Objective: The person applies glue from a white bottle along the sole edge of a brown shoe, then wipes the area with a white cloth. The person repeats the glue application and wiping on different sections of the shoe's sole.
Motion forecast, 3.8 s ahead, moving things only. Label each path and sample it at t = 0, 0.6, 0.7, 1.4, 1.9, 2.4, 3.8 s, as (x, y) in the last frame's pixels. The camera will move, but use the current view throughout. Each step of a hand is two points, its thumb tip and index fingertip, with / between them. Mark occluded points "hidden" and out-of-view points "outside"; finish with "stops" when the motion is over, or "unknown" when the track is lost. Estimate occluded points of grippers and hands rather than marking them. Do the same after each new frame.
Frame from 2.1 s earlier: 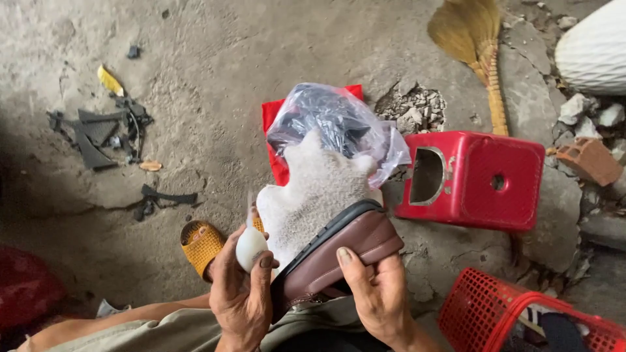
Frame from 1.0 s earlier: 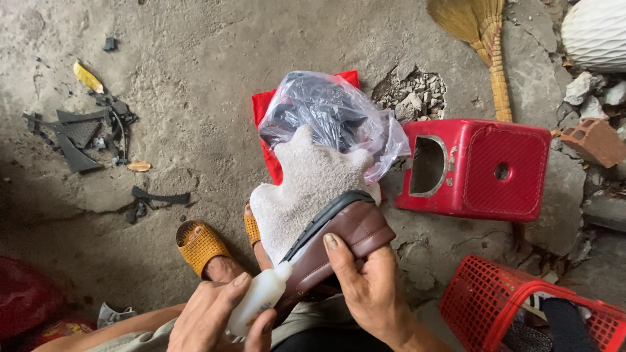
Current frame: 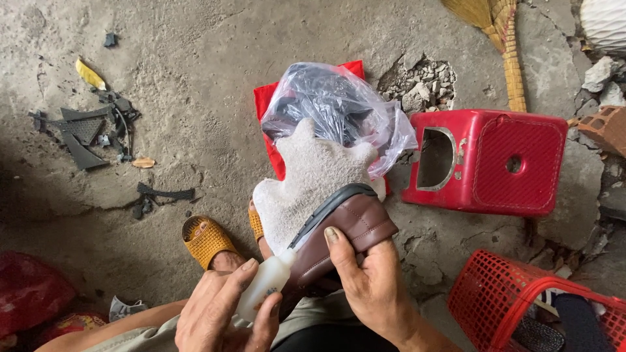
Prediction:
brown leather shoe with black sole: (335, 239) (336, 239) (337, 238) (336, 240) (327, 251) (280, 317) outside
white glue bottle: (265, 284) (272, 278) (272, 279) (266, 279) (233, 301) outside outside
left hand: (277, 290)/(251, 263) (283, 284)/(258, 258) (283, 285)/(257, 260) (273, 283)/(251, 255) (228, 310)/(215, 277) outside outside
right hand: (333, 232)/(337, 211) (333, 232)/(336, 215) (333, 233)/(333, 218) (332, 233)/(335, 214) (333, 244)/(337, 236) (292, 316)/(271, 320) outside/(222, 342)

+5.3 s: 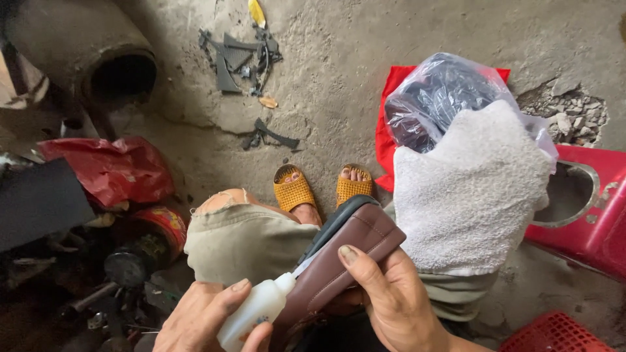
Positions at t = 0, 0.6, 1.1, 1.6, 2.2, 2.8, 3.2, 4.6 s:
white glue bottle: (257, 309) (266, 292) (270, 290) (270, 290) (268, 295) (267, 298) (267, 299) (257, 320)
left hand: (267, 315)/(246, 282) (276, 293)/(257, 267) (280, 291)/(261, 266) (281, 293)/(260, 266) (279, 297)/(260, 272) (278, 301)/(259, 274) (279, 303)/(260, 274) (271, 317)/(251, 297)
right hand: (346, 249)/(333, 247) (342, 252)/(331, 250) stops

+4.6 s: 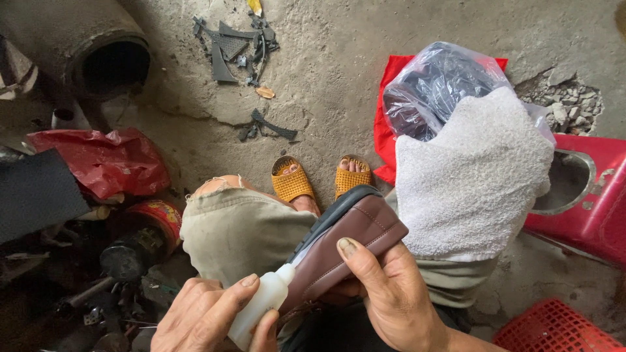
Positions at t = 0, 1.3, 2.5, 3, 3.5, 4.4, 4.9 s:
brown leather shoe with black sole: (337, 249) (340, 257) (341, 265) (340, 266) (343, 265) (354, 263) (362, 260)
white glue bottle: (259, 304) (253, 332) (255, 350) outside outside outside outside
left hand: (274, 300)/(253, 281) (264, 338)/(242, 311) outside/(245, 331) outside/(240, 338) outside/(240, 344) outside/(253, 351) outside
right hand: (343, 242)/(334, 244) (353, 248)/(340, 209) (361, 256)/(343, 237) (367, 252)/(349, 238) (372, 251)/(358, 236) (391, 253)/(377, 238) (401, 253)/(390, 219)

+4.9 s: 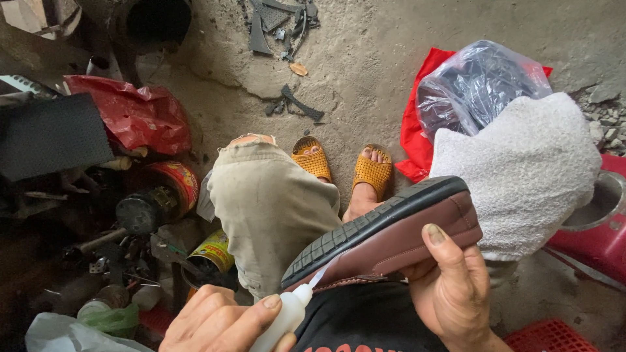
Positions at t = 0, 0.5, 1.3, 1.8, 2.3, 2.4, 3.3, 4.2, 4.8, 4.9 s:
brown leather shoe with black sole: (386, 235) (393, 232) (396, 230) (397, 230) (401, 229) (403, 228) (412, 225) (420, 223) stops
white glue bottle: (282, 318) (280, 319) (278, 321) (285, 317) (294, 316) (292, 316) (284, 323) (281, 328) stops
left hand: (294, 334)/(273, 300) (288, 331)/(272, 302) (286, 328)/(269, 307) (293, 331)/(275, 301) (304, 329)/(285, 300) (302, 331)/(283, 301) (292, 334)/(274, 308) (292, 339)/(271, 310) (265, 325)/(269, 311) (266, 326)/(268, 311)
right hand: (430, 231)/(421, 199) (443, 223)/(431, 200) (453, 215)/(444, 199) (454, 215)/(448, 192) (459, 215)/(449, 193) (461, 214)/(453, 188) (474, 210)/(440, 238) (483, 205)/(459, 233) (482, 205)/(474, 186) (483, 205)/(475, 182)

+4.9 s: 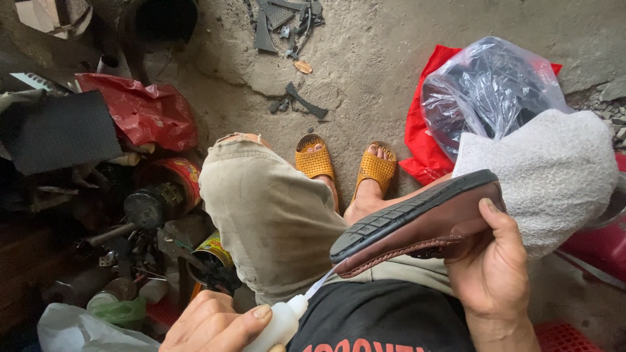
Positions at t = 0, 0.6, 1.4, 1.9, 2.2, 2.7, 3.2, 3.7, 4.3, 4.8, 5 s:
brown leather shoe with black sole: (421, 223) (427, 224) (432, 219) (440, 202) (443, 200) (408, 208) (562, 230) (616, 291) (604, 259) (593, 251) (595, 249)
white glue bottle: (276, 325) (221, 288) (183, 256) (142, 198) (134, 223) (134, 222) hidden hidden hidden hidden hidden
white terry cloth: (540, 176) (540, 176) (540, 176) (540, 176) (540, 176) (540, 176) (540, 176) (540, 176) (493, 165) (512, 170) (515, 168)
left hand: (264, 319)/(266, 304) (225, 308)/(218, 256) (200, 277)/(179, 234) (150, 196)/(140, 194) (138, 219)/(135, 223) (146, 217)/(130, 223) (144, 192)/(139, 174) (458, 200)/(451, 195) (475, 201)/(477, 196) (494, 230)/(528, 242) (493, 237)/(518, 251)
right hand: (484, 204)/(477, 181) (494, 212)/(469, 192) (503, 203)/(479, 178) (502, 194)/(483, 159) (495, 181)/(464, 179) (472, 191)/(458, 167) outside outside outside outside outside

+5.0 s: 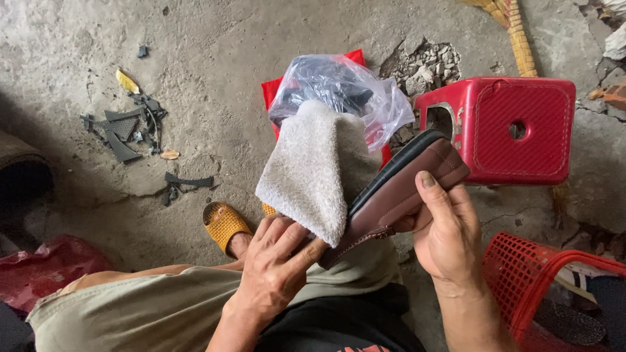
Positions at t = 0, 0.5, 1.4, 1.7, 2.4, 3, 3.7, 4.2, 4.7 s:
brown leather shoe with black sole: (394, 198) (392, 202) (357, 220) (366, 230) (349, 226) (354, 222) (356, 211) (353, 226) (284, 262)
left hand: (300, 241)/(326, 239) (292, 246)/(308, 234) (274, 278)/(264, 237) (261, 243)/(266, 219) (298, 226)/(323, 220) (274, 229)/(290, 227) (297, 268)/(286, 225) (300, 301)/(285, 244) outside/(217, 295)
right hand: (427, 179)/(422, 158) (436, 182)/(428, 160) (383, 227)/(376, 208) (385, 242)/(383, 212) (362, 217)/(353, 199) (375, 211)/(370, 193) (375, 218)/(373, 183) (370, 244)/(377, 206) (280, 302)/(271, 271)

